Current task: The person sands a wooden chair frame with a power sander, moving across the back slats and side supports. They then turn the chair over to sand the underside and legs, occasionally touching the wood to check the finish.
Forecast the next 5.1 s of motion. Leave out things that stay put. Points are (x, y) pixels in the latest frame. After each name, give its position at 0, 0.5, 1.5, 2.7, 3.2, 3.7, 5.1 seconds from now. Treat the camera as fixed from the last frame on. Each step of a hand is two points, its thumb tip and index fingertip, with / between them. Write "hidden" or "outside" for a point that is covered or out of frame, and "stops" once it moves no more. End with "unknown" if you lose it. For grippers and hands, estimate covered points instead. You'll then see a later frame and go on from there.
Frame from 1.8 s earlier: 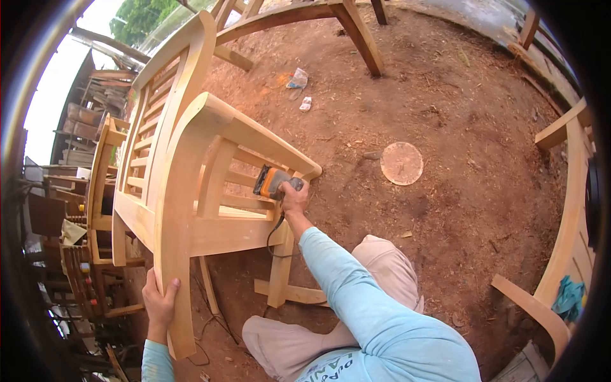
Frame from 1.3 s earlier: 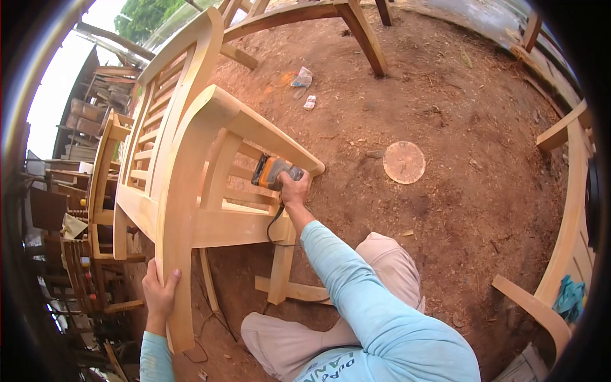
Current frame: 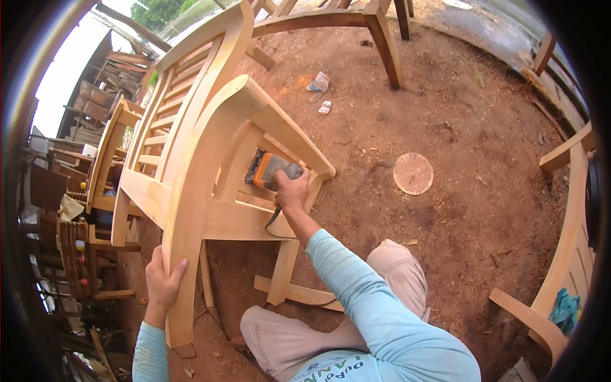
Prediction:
orange and grey power sander: (270, 171) (274, 173) (272, 173) (286, 179) (292, 182) (281, 178) (287, 198)
right hand: (279, 171)/(297, 170) (282, 175)/(301, 174) (279, 173)/(300, 172) (293, 181)/(311, 179) (300, 184)/(315, 181) (290, 180)/(308, 178) (302, 199)/(304, 196)

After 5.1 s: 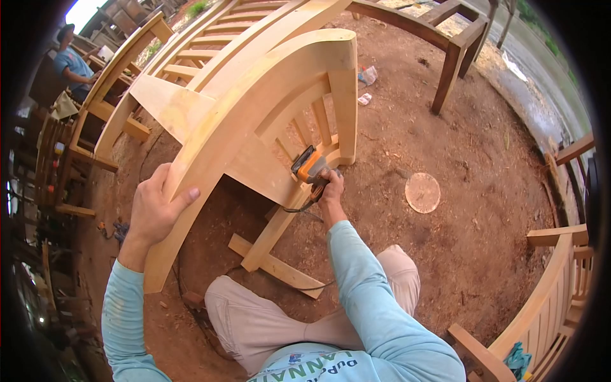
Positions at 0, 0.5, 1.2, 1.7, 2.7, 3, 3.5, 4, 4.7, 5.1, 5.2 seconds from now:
orange and grey power sander: (311, 166) (308, 163) (298, 145) (297, 146) (296, 145) (304, 161) (302, 154) (301, 154) (297, 144) (307, 163) (307, 164)
right hand: (327, 173)/(328, 171) (321, 167)/(329, 164) (310, 147)/(326, 149) (310, 150)/(326, 152) (310, 150)/(325, 153) (315, 163)/(330, 164) (315, 158)/(329, 159) (315, 158)/(331, 158) (312, 149)/(329, 150) (320, 166)/(328, 167) (321, 168)/(329, 168)

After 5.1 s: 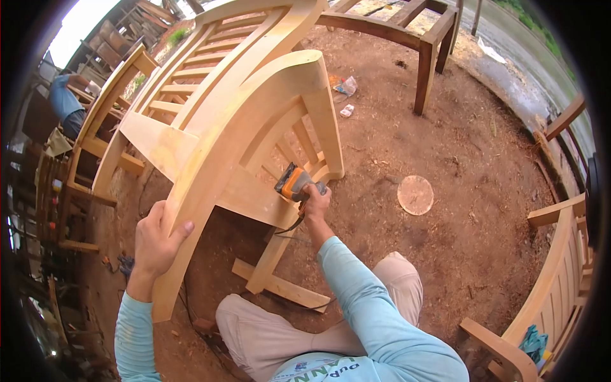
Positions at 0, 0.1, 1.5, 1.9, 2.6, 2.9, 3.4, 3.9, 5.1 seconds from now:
orange and grey power sander: (296, 183) (296, 185) (289, 174) (321, 171) (310, 197) (307, 198) (314, 189) (315, 186) (307, 206)
right hand: (308, 185)/(317, 184) (309, 187)/(318, 186) (304, 178)/(316, 179) (335, 178)/(338, 178) (324, 202)/(327, 202) (317, 203)/(323, 202) (324, 193)/(331, 193) (324, 193)/(331, 194) (318, 211)/(322, 210)

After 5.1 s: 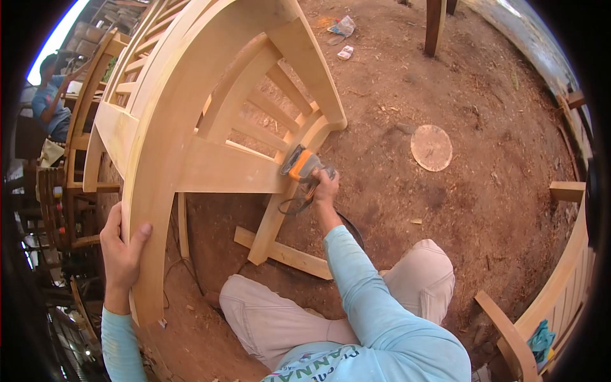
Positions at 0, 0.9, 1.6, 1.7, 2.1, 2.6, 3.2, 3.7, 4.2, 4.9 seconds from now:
orange and grey power sander: (305, 165) (294, 178) (294, 179) (294, 179) (287, 194) (296, 181) (291, 186) (283, 185) (282, 184) (288, 181)
right hand: (317, 171)/(323, 168) (307, 180)/(313, 176) (308, 181)/(313, 177) (307, 181)/(313, 177) (299, 197)/(309, 191) (310, 183)/(315, 178) (303, 188)/(309, 183) (293, 188)/(304, 181) (293, 188)/(305, 181) (298, 182)/(309, 178)

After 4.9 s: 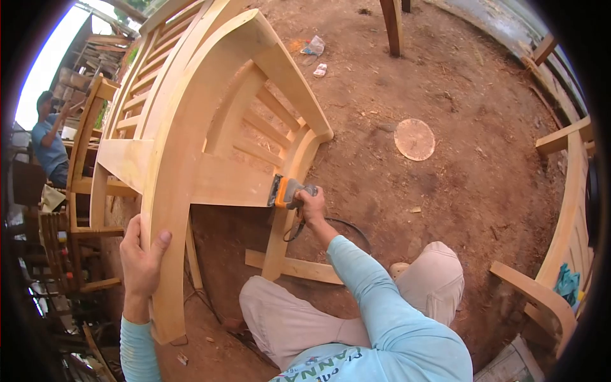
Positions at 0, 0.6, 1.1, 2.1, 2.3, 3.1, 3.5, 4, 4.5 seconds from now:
orange and grey power sander: (288, 193) (289, 193) (281, 193) (289, 198) (287, 205) (285, 199) (275, 160) (328, 131) (312, 192)
left hand: (165, 231)/(155, 217) (166, 230)/(155, 215) (166, 230)/(156, 215) (166, 230)/(155, 215) (166, 229)/(155, 215) (165, 230)/(154, 214) (165, 235)/(155, 220) (163, 238)/(149, 224) (160, 240)/(145, 232)
right hand: (298, 191)/(307, 188) (299, 192)/(308, 188) (292, 193)/(303, 188) (299, 197)/(308, 193) (300, 205)/(307, 202) (298, 199)/(304, 197) (288, 162)/(300, 155) (337, 129)/(367, 115) (311, 190)/(325, 155)

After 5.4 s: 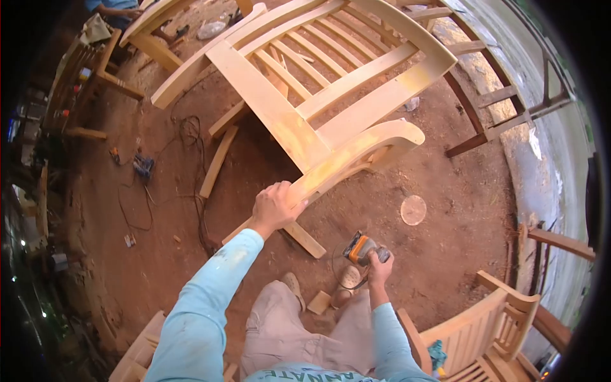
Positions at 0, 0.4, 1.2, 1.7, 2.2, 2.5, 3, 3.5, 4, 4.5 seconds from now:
orange and grey power sander: (364, 250) (383, 260) (375, 227) (410, 172) (421, 105) (392, 93) (429, 106) (460, 149) (460, 154) (457, 158)
left hand: (303, 200)/(289, 190) (302, 200)/(287, 190) (301, 199)/(286, 188) (304, 196)/(287, 186) (274, 174)/(270, 187) (275, 175)/(270, 186) (317, 104)/(314, 96) (396, 90)/(397, 73) (396, 85)/(398, 73) (378, 88)/(375, 83)
right hand: (372, 252)/(384, 250) (394, 264)/(408, 258) (382, 233)/(406, 221) (418, 181)/(446, 162) (423, 104)/(444, 105) (386, 90)/(411, 88) (433, 108)/(454, 110) (466, 150)/(478, 155) (467, 153)/(478, 160) (466, 157)/(476, 165)

